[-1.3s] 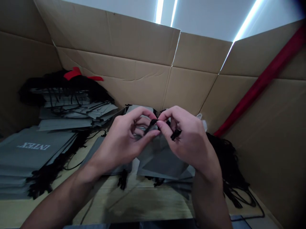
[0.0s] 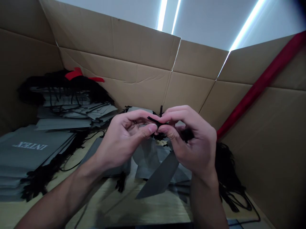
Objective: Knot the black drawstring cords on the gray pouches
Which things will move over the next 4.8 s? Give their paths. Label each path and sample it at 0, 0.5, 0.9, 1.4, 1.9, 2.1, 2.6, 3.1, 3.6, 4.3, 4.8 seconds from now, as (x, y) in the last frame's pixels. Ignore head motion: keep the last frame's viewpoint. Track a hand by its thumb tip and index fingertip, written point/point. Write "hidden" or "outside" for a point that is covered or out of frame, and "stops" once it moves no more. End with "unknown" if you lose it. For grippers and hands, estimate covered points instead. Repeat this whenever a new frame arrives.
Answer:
gray INTEX drawstring pouch: (146, 155) (146, 149) (141, 171) (134, 169) (139, 170) (141, 161) (141, 172) (124, 176) (126, 168) (131, 163) (134, 164)
gray INTEX drawstring pouch: (160, 176) (163, 164) (167, 169) (160, 174) (163, 172) (162, 167) (162, 169) (156, 176) (154, 170) (155, 167) (164, 180)
left hand: (166, 127)/(161, 122) (160, 126)/(155, 124) (150, 140)/(159, 140) (146, 142)/(151, 142) (147, 138)/(154, 140) (147, 138)/(151, 139) (148, 135)/(153, 134) (148, 137)/(151, 135) (150, 133)/(150, 131) (155, 132)/(153, 126) (159, 129)/(158, 122)
right hand: (159, 127)/(160, 124) (163, 130)/(161, 128) (162, 136)/(158, 134) (159, 141)/(156, 140) (159, 138)/(155, 136) (160, 138)/(156, 136) (160, 135)/(159, 131) (161, 136)/(161, 134) (162, 134)/(161, 132) (161, 130)/(160, 129) (159, 128)/(160, 124)

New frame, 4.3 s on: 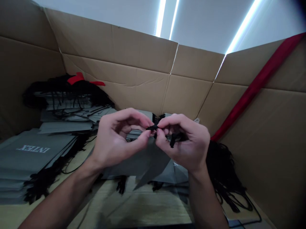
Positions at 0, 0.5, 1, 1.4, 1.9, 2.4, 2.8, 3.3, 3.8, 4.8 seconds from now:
gray INTEX drawstring pouch: (131, 163) (134, 164) (140, 160) (135, 167) (134, 165) (133, 171) (131, 176) (147, 152) (151, 155) (148, 176)
gray INTEX drawstring pouch: (154, 167) (163, 179) (168, 183) (160, 171) (161, 177) (164, 183) (165, 183) (163, 176) (174, 189) (173, 189)
left hand: (154, 133)/(151, 128) (158, 131)/(157, 124) (158, 134)/(160, 130) (158, 135)/(162, 131) (158, 134)/(153, 129) (162, 137)/(157, 129) (159, 139)/(153, 128) (159, 140)/(153, 127) (160, 138)/(158, 132) (159, 133)/(153, 129)
right hand: (160, 132)/(159, 130) (158, 130)/(158, 126) (160, 128)/(161, 129) (157, 127)/(158, 127) (159, 123)/(161, 124) (159, 124)/(162, 125) (158, 126)/(161, 127) (158, 126)/(160, 128) (158, 132)/(165, 131) (150, 142)/(156, 126)

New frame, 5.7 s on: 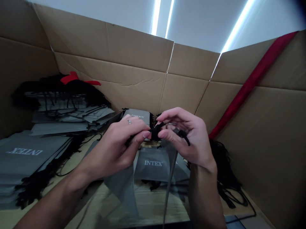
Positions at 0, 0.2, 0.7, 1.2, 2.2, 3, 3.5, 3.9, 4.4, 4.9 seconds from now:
gray INTEX drawstring pouch: (124, 183) (126, 181) (140, 182) (117, 189) (133, 188) (136, 184) (106, 192) (123, 186) (125, 188) (134, 184)
gray INTEX drawstring pouch: (169, 183) (167, 181) (154, 177) (156, 174) (160, 168) (154, 179) (155, 179) (151, 180) (152, 178) (162, 180)
left hand: (147, 135)/(147, 144) (148, 134)/(149, 140) (155, 131)/(151, 127) (156, 134)/(154, 128) (151, 137)/(146, 150) (150, 132)/(147, 128) (151, 138)/(144, 130) (146, 138)/(147, 134) (151, 129)/(147, 124) (151, 130)/(149, 141)
right hand: (151, 136)/(158, 124) (154, 130)/(160, 127) (152, 125)/(153, 127) (156, 119)/(159, 122) (149, 131)/(155, 122) (149, 127)/(154, 122) (142, 134)/(147, 127) (148, 128)/(148, 132) (150, 126)/(151, 120) (153, 130)/(155, 119)

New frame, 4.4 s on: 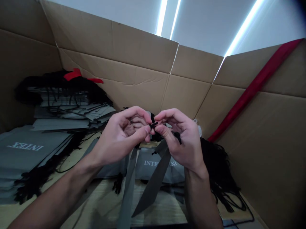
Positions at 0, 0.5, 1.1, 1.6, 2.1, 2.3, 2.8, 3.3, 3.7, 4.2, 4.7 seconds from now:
gray INTEX drawstring pouch: (128, 188) (137, 184) (134, 184) (139, 185) (132, 183) (124, 186) (132, 177) (133, 165) (132, 166) (133, 163) (134, 163)
gray INTEX drawstring pouch: (155, 178) (166, 181) (161, 174) (175, 179) (171, 171) (168, 176) (159, 156) (160, 153) (158, 153) (157, 152) (160, 152)
left hand: (155, 129)/(152, 125) (155, 130)/(153, 142) (153, 134)/(150, 146) (154, 142)/(156, 155) (151, 125)/(154, 128) (153, 128)/(154, 134) (150, 123)/(153, 118) (147, 123)/(153, 116) (147, 123)/(153, 116) (146, 121)/(152, 115) (147, 123)/(155, 118)
right hand: (154, 127)/(156, 120) (157, 130)/(159, 120) (157, 129)/(156, 130) (157, 135)/(162, 135) (171, 117)/(169, 125) (169, 122)/(171, 128) (164, 127)/(172, 123) (166, 123)/(168, 119) (161, 122)/(163, 115) (159, 125)/(160, 120) (162, 125)/(167, 113)

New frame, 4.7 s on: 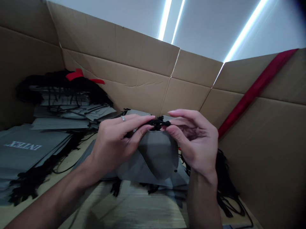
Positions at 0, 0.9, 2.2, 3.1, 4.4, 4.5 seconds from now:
gray INTEX drawstring pouch: (135, 165) (134, 167) (138, 180) (131, 168) (109, 194) (111, 188)
gray INTEX drawstring pouch: (162, 155) (159, 154) (163, 166) (171, 172) (151, 184) (153, 181)
left hand: (149, 125)/(157, 121) (149, 126)/(158, 122) (152, 140)/(155, 152) (146, 124)/(147, 130) (133, 107)/(130, 122) (131, 106)/(129, 122)
right hand: (164, 128)/(169, 116) (161, 126)/(162, 120) (155, 135)/(162, 134) (157, 143)/(163, 133) (130, 176)/(135, 167) (134, 171)/(138, 163)

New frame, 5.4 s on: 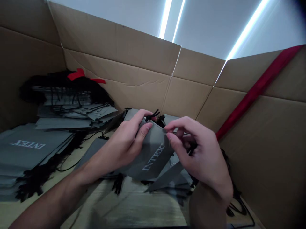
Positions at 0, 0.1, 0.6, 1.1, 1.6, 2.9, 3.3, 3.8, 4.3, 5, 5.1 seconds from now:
gray INTEX drawstring pouch: (149, 155) (147, 159) (147, 146) (150, 156) (143, 165) (142, 165) (142, 171) (141, 172) (142, 168) (143, 159) (142, 156)
gray INTEX drawstring pouch: (167, 176) (166, 174) (161, 169) (162, 166) (158, 185) (156, 181) (157, 183) (159, 181) (157, 176) (151, 168) (150, 166)
left hand: (152, 125)/(156, 122) (152, 127)/(157, 123) (154, 133)/(161, 130) (155, 132)/(166, 129) (151, 138)/(155, 139) (149, 140)/(154, 141) (146, 142)/(151, 143) (147, 141)/(151, 141) (147, 141)/(151, 142) (157, 136)/(156, 128) (156, 132)/(157, 129)
right hand: (170, 137)/(164, 136) (167, 135)/(165, 133) (160, 132)/(159, 131) (162, 133)/(160, 129) (160, 141)/(158, 137) (157, 142)/(155, 138) (157, 145)/(154, 143) (156, 143)/(154, 138) (155, 142)/(153, 141) (160, 133)/(159, 130) (160, 132)/(159, 130)

